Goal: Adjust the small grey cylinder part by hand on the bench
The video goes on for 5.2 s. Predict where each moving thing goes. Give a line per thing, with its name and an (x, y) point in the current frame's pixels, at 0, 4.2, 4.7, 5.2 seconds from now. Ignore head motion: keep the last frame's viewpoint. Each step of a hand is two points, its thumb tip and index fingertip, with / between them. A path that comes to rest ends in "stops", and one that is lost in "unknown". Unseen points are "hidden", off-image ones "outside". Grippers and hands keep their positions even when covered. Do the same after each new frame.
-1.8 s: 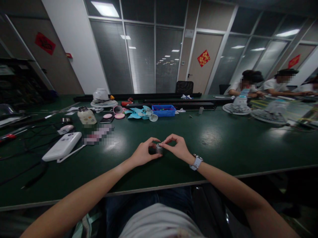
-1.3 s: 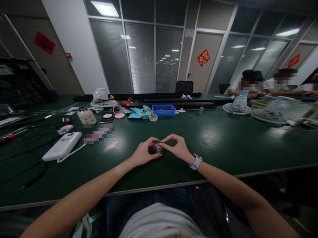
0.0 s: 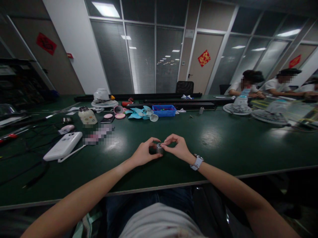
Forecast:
right hand: (162, 147)/(165, 142) (165, 147)/(163, 146) (165, 146)/(163, 146) (162, 138)/(161, 137)

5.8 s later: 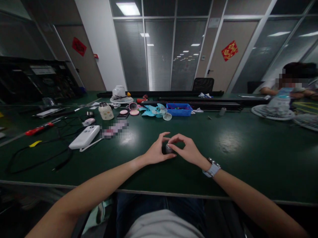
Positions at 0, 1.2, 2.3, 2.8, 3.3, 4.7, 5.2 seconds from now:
left hand: (176, 157)/(172, 134) (175, 154)/(176, 142) (166, 144)/(165, 134) (157, 148)/(160, 139) (155, 147)/(155, 143) (169, 146)/(173, 146) (168, 145)/(174, 144)
right hand: (170, 146)/(170, 143) (170, 148)/(170, 138) (181, 141)/(180, 147) (178, 142)/(176, 148) (167, 151)/(166, 143) (167, 155)/(167, 148) (167, 155)/(166, 147)

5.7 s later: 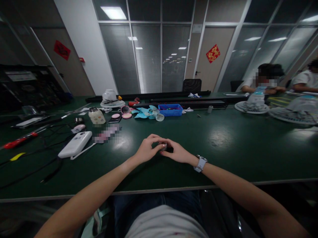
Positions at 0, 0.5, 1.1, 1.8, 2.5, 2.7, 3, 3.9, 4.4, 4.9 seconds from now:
left hand: (164, 145)/(168, 141) (166, 149)/(165, 138) (167, 150)/(164, 144) (167, 149)/(164, 143) (164, 146)/(165, 144) (164, 146)/(162, 141) (165, 146)/(160, 139) (167, 150)/(165, 147) (167, 152)/(165, 141) (167, 151)/(169, 142)
right hand: (161, 153)/(159, 144) (161, 154)/(159, 145) (160, 158)/(164, 151) (160, 157)/(166, 151) (161, 156)/(164, 149) (161, 156)/(164, 150) (161, 157)/(164, 150) (161, 158)/(164, 150) (161, 158)/(163, 150) (161, 158)/(161, 146)

